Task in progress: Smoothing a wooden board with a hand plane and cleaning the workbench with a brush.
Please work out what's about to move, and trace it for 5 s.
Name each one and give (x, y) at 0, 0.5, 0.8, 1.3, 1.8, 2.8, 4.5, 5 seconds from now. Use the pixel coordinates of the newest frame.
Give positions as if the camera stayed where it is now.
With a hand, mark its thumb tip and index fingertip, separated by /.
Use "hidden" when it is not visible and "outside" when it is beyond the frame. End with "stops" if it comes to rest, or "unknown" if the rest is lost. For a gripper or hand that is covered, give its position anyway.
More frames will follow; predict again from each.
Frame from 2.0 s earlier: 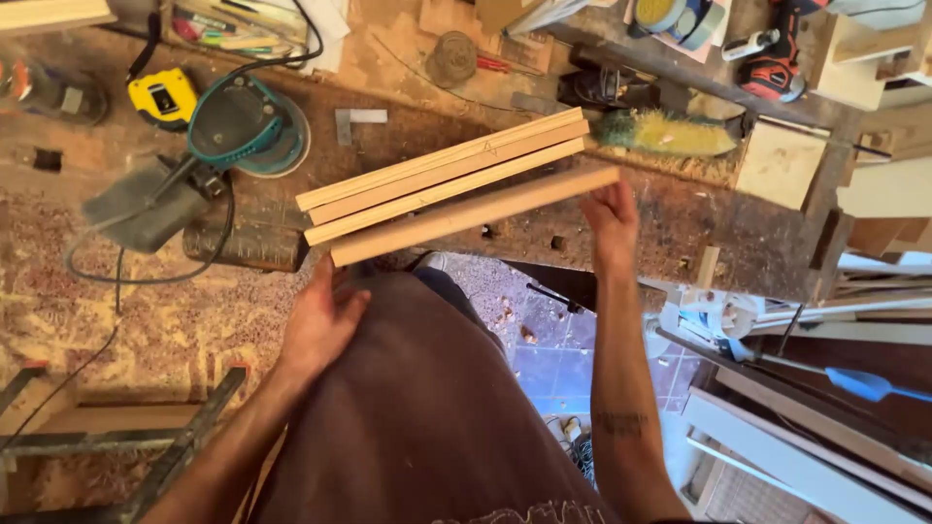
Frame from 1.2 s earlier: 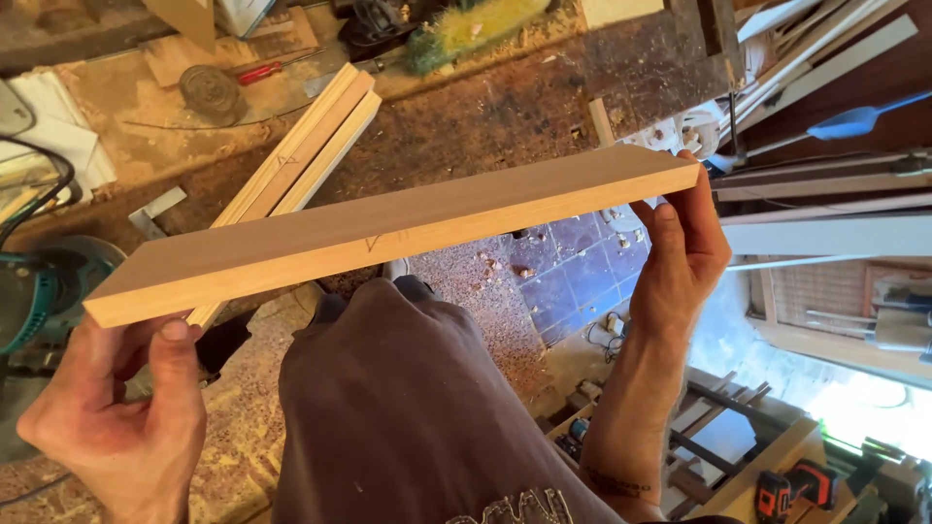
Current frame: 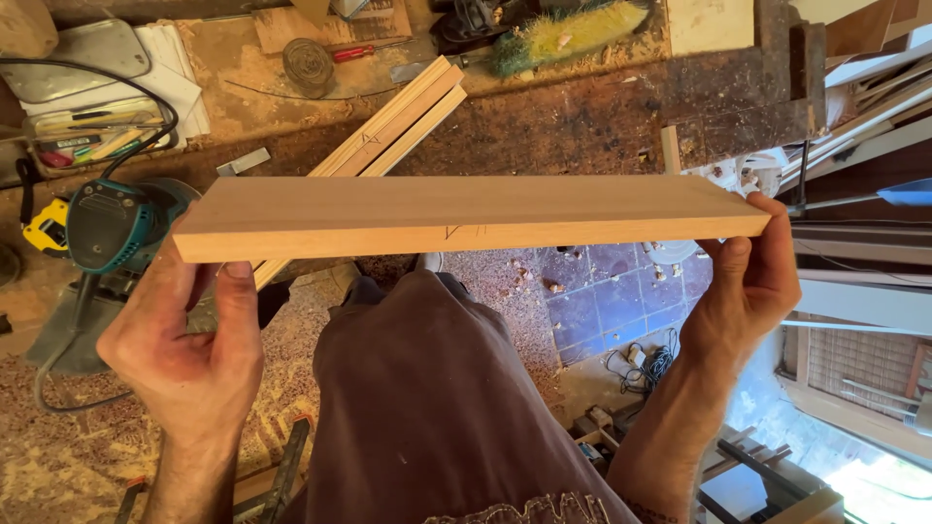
single wide wooden board: (469, 214) (398, 209) (466, 113) (551, 175) (574, 176) (573, 187) stops
stack of wooden boards: (367, 156) (367, 156) (367, 156) (367, 156) (367, 156) (387, 169) (729, 41) (729, 41)
left hand: (233, 258)/(202, 205) (195, 183)/(144, 102) (455, 15)/outside (602, 199)/(635, 134) (645, 186)/(663, 143) (385, 194)/(367, 145) (495, 165)/(499, 159) (317, 385)/(324, 384)
right hand: (741, 240)/(744, 200) (664, 277)/(641, 298) (579, 306)/(578, 304) (574, 285)/(573, 276) (615, 271)/(605, 269) (493, 227)/(487, 217) unknown

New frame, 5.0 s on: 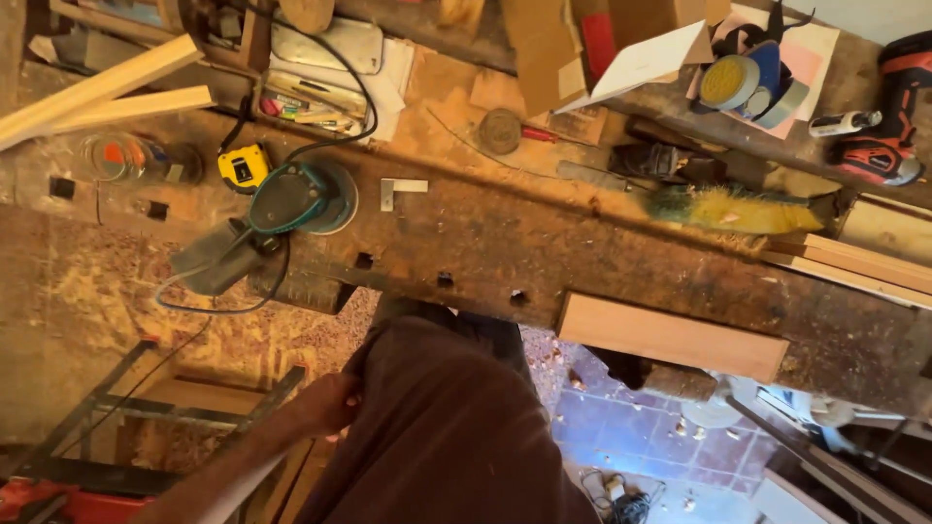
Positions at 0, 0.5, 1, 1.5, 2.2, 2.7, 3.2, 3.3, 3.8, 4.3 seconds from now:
green brush with yellow bristles: (732, 213) (732, 213) (732, 213) (789, 226) (465, 301) (469, 285) (568, 435) outside outside outside
dark wooden hand plane: (667, 162) (667, 162) (667, 162) (667, 162) (673, 186) (833, 342) (643, 483) outside outside outside
left hand: (349, 405)/(355, 406) (333, 428)/(337, 427) (713, 237)/(721, 219) (762, 239)/(787, 210) (502, 319)/(476, 281) (489, 310)/(486, 262) (593, 473)/(632, 425) outside outside outside

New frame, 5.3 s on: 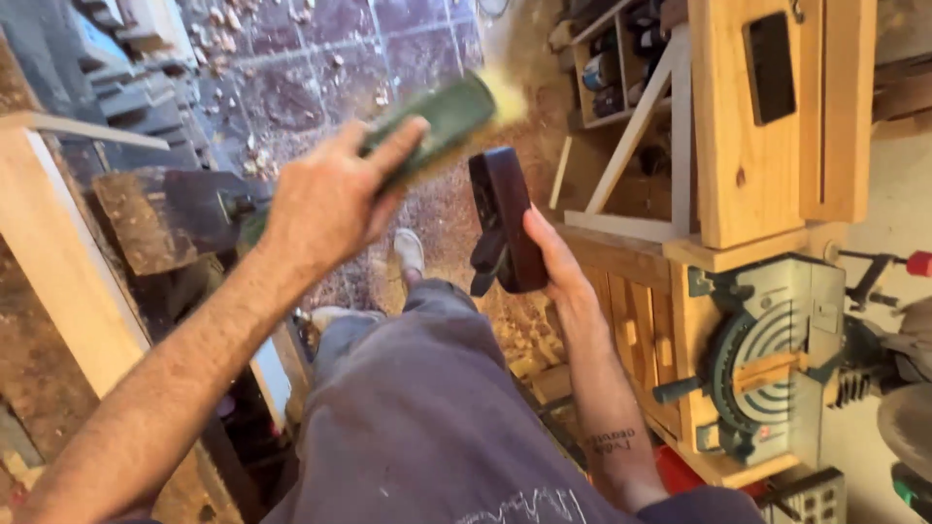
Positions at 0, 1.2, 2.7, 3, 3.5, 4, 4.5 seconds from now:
green brush with yellow bristles: (386, 157) (326, 228) (320, 235) (379, 302) (321, 283) (386, 296) (320, 311)
dark wooden hand plane: (505, 221) (508, 238) (505, 260) (507, 161) (504, 202) (498, 165) (454, 197)
left hand: (396, 193)/(417, 137) (367, 232)/(410, 202) (327, 260)/(332, 194) (388, 336)/(390, 275) (337, 309)/(346, 263) (381, 326)/(400, 287) (329, 345)/(328, 301)
right hand: (517, 210)/(504, 200) (526, 222)/(496, 229) (510, 236)/(459, 232) (538, 149)/(491, 159) (525, 158)/(493, 178) (543, 172)/(508, 182) (478, 194)/(442, 188)

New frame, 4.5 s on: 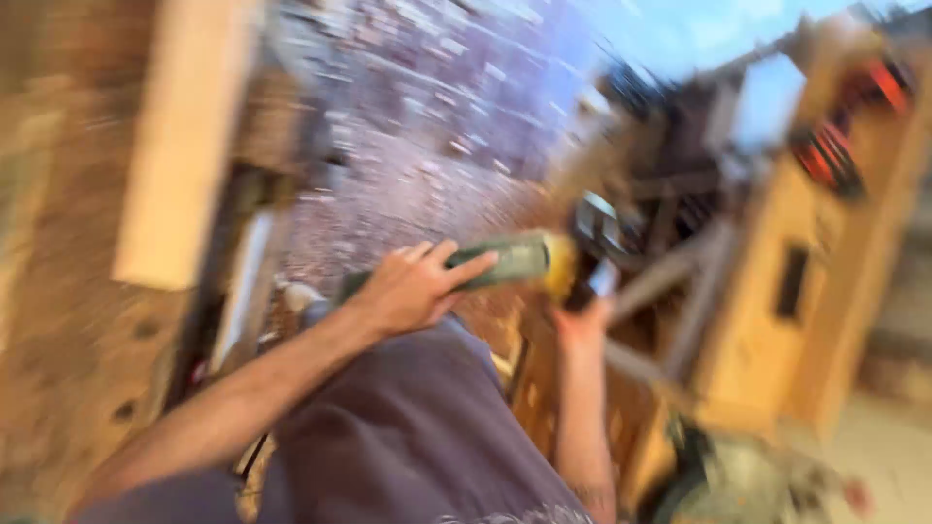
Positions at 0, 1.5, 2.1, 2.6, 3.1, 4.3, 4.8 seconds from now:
green brush with yellow bristles: (459, 269) outside stops
dark wooden hand plane: (590, 250) (43, 141) (98, 167) (94, 219) outside outside outside
left hand: (458, 298)/(488, 265) (104, 267)/(104, 285) (121, 281)/(127, 238) outside outside outside unknown
right hand: (600, 260)/(575, 239) (25, 180)/(94, 123) (96, 181)/(126, 134) (70, 222)/(137, 193) outside outside/(5, 355) unknown

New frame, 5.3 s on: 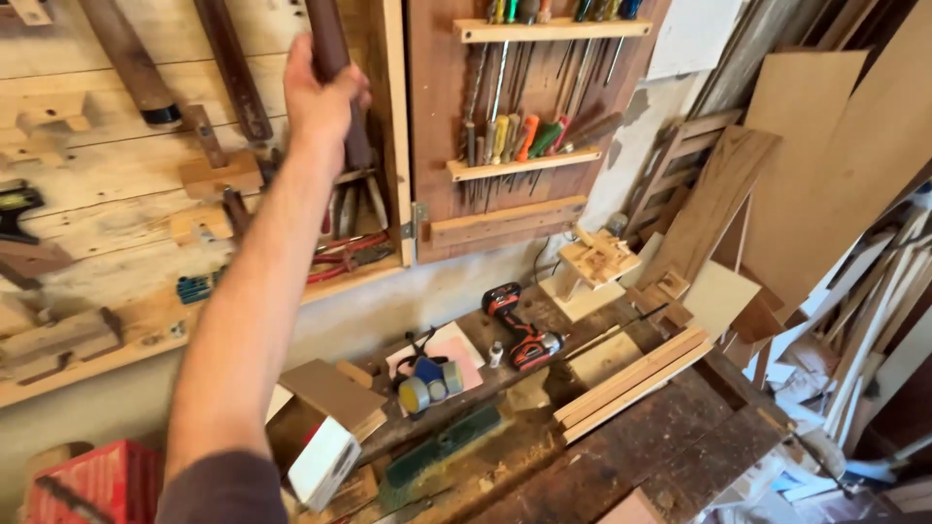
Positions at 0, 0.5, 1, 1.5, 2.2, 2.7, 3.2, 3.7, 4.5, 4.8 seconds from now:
wooden mallet: (332, 58) outside outside outside outside outside outside stops
left hand: (353, 69)/(312, 36) outside outside outside outside outside outside outside outside outside
right hand: (593, 502)/(566, 481) outside outside outside outside outside outside outside outside outside

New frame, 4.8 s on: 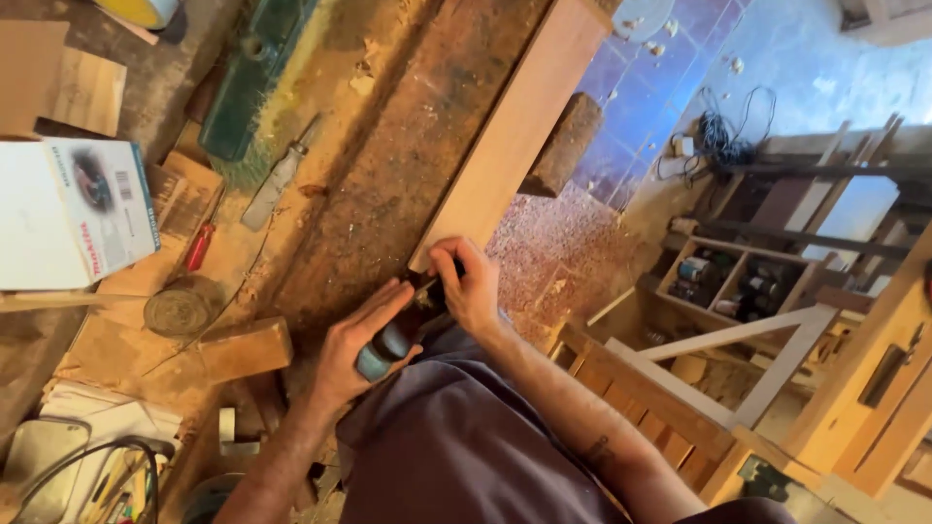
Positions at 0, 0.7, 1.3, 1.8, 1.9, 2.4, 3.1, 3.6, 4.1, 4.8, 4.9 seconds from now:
dark wooden hand plane: (412, 320) outside (431, 301) (573, 38) outside (456, 249) outside (410, 270) outside (457, 295) (446, 345)
left hand: (423, 348)/(414, 289) outside (435, 326)/(435, 274) (584, 47)/outside outside (465, 264)/(464, 209) outside (423, 283)/(417, 235) outside (458, 325)/(469, 262) (442, 381)/(453, 320)
right hand: (431, 248)/(430, 256) outside (467, 230)/(459, 244) outside outside (487, 186)/(480, 192) outside (420, 215)/(413, 212) outside (469, 296)/(474, 271) (475, 332)/(478, 318)

